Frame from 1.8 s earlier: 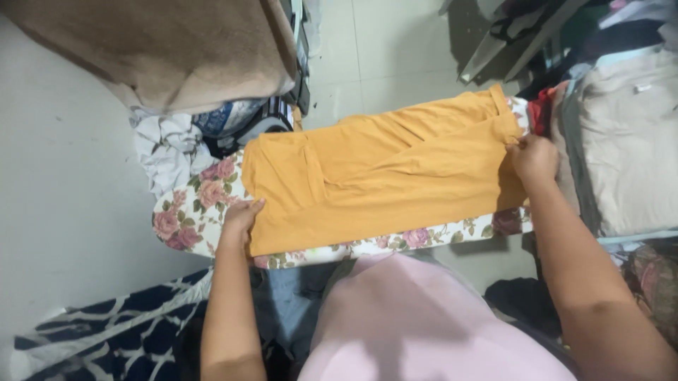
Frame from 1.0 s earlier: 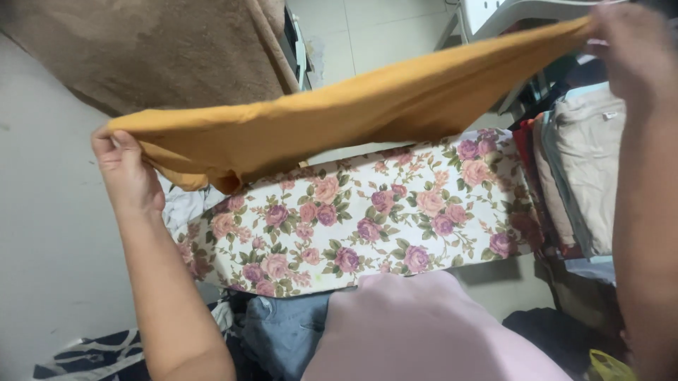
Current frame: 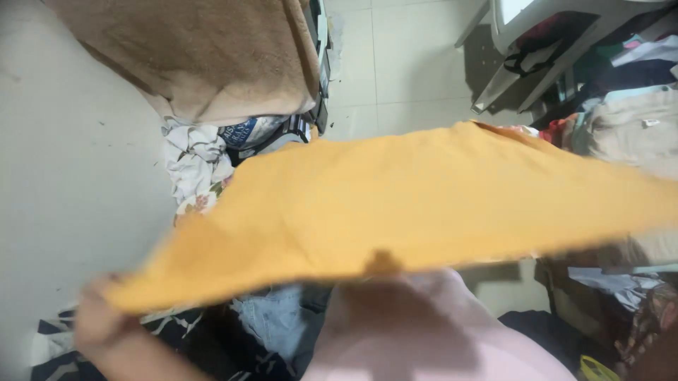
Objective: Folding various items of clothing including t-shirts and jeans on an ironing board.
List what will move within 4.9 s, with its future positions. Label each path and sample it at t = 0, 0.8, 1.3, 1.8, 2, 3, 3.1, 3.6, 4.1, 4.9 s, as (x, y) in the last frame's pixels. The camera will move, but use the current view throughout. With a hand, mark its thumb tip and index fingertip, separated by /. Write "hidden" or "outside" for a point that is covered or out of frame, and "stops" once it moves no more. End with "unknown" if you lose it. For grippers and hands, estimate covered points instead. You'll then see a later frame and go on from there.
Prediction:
mustard yellow t-shirt: (387, 206) (390, 195) (391, 185) (379, 105) (377, 168) (389, 200) (390, 199) (394, 197) (404, 196) (402, 222)
left hand: (129, 278)/(135, 277) (263, 226)/(259, 230) (250, 219)/(254, 222) (153, 170)/(161, 165) (229, 248)/(232, 241) (264, 240)/(251, 233) (268, 230)/(254, 222) (267, 208)/(265, 205) (270, 187)/(267, 186) (280, 169)/(281, 175)
right hand: (638, 124)/(633, 115) (507, 151)/(509, 153) (518, 150)/(516, 151) (578, 83)/(587, 77) (540, 141)/(566, 120) (440, 176)/(440, 171) (417, 178)/(417, 171) (313, 198)/(311, 200) (382, 163)/(374, 161) (496, 137)/(501, 134)

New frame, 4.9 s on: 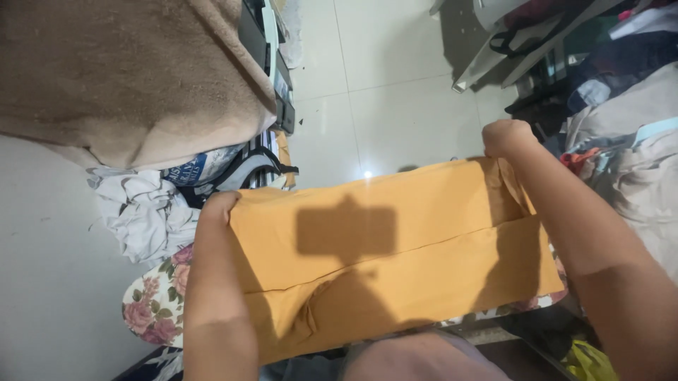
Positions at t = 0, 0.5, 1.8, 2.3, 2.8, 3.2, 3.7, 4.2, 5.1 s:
mustard yellow t-shirt: (387, 252) (384, 251) (385, 253) (388, 253) (384, 278) (385, 288) (383, 292) (392, 295) (344, 312)
left hand: (241, 194)/(244, 198) (231, 185)/(235, 187) (231, 186)/(236, 188) (221, 183)/(225, 183) (208, 300)/(212, 290) (218, 333)/(219, 323) (236, 328)/(232, 334) (248, 330)/(231, 319) (186, 313)/(192, 299)
right hand: (493, 149)/(498, 144) (492, 132)/(493, 134) (487, 157)/(493, 150) (517, 127)/(513, 124) (566, 219)/(569, 215) (577, 254)/(569, 249) (322, 299)/(322, 284) (332, 312)/(328, 296) (442, 271)/(440, 260)

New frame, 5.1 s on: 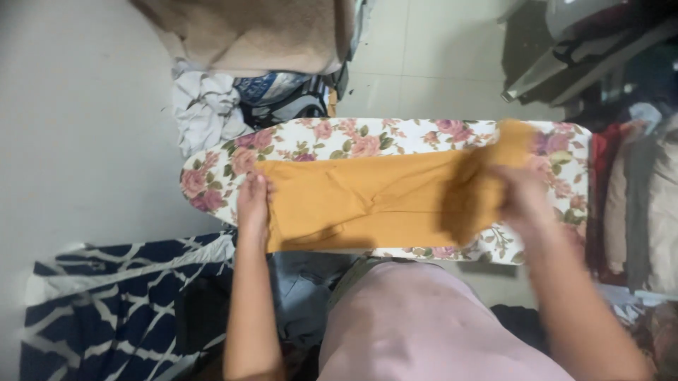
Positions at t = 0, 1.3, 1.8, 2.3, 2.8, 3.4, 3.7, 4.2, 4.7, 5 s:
mustard yellow t-shirt: (394, 199) (325, 182) (403, 189) (431, 193) (433, 207) (436, 209) (604, 204) outside outside outside
left hand: (260, 178)/(263, 173) (307, 210)/(317, 203) (308, 188)/(336, 178) (360, 220)/(341, 179) (388, 213)/(387, 203) (369, 211)/(338, 195) (463, 165)/(446, 146) outside outside (601, 129)/(638, 87)
right hand: (491, 169)/(489, 166) (370, 183)/(361, 177) (482, 220)/(468, 215) (481, 201)/(496, 188) (459, 192)/(474, 171) (468, 213)/(479, 193) (578, 231)/(587, 218) outside outside (646, 215)/outside

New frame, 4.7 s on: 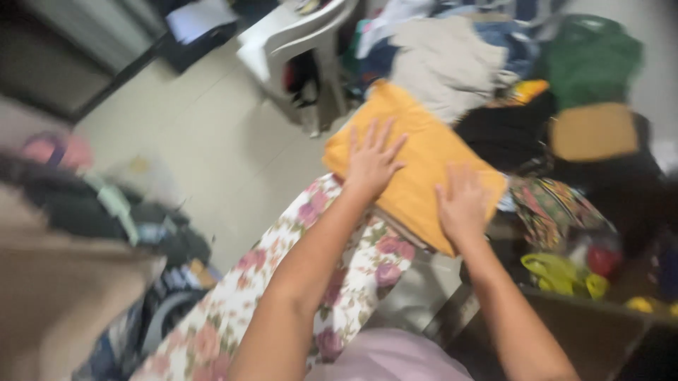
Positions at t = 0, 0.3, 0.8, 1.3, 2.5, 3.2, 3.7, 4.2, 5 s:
mustard yellow t-shirt: (415, 167) (408, 194) stops
light blue jeans: outside outside outside outside outside (261, 330) (231, 363) (220, 374) (211, 378)
left hand: (402, 166)/(403, 134) (306, 190)/(290, 158) outside outside unknown
right hand: (436, 188)/(449, 165) (402, 193)/(417, 166) outside outside outside (235, 223)/(200, 214) (200, 310)/(166, 314) (252, 329)/(241, 293) (206, 308)/(187, 283)

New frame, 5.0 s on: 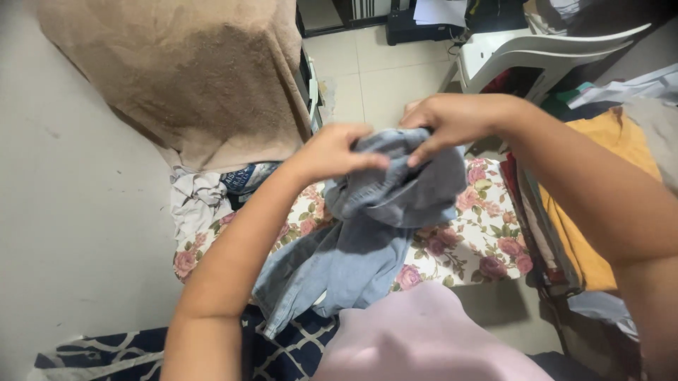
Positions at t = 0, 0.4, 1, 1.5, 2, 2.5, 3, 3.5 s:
light blue jeans: (371, 217) (375, 213) (395, 224) (395, 220) (394, 224) (393, 222) stops
left hand: (386, 168)/(376, 157) (302, 226)/(300, 230) (336, 193)/(326, 200) (385, 217)/(383, 214) (395, 235)/(397, 233) (397, 241)/(397, 231) (391, 245)/(394, 228) (318, 231)/(327, 231)
right hand: (417, 167)/(408, 148) (488, 195)/(481, 199) (398, 244)/(388, 222) (411, 230)/(399, 220) (407, 249)/(394, 240) (412, 240)/(407, 225) (416, 231)/(403, 218) (467, 243)/(453, 234)

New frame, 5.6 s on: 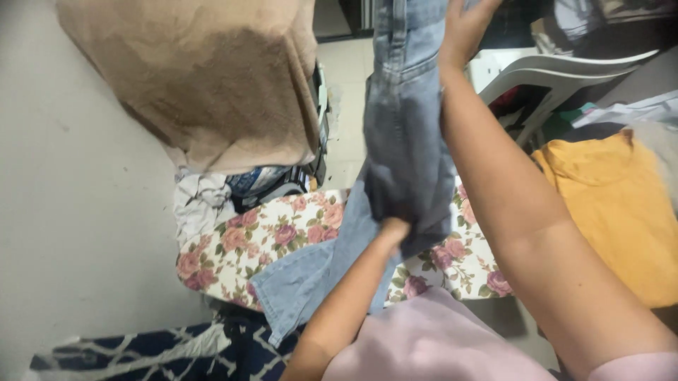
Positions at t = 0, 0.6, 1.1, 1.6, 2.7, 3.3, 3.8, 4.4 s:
light blue jeans: (397, 169) (394, 177) (324, 188) (400, 205) (362, 218) (390, 229) (364, 220) (390, 219)
left hand: (409, 216)/(418, 216) (380, 201)/(405, 196) (141, 238)/(146, 233) (278, 122)/(267, 85) (126, 233)/(124, 226) (164, 299)/(183, 281) (140, 271)/(150, 273) (176, 245)/(167, 261)
right hand: outside (450, 44)/(468, 37) (456, 102)/(456, 86) (636, 190)/(647, 185) unknown

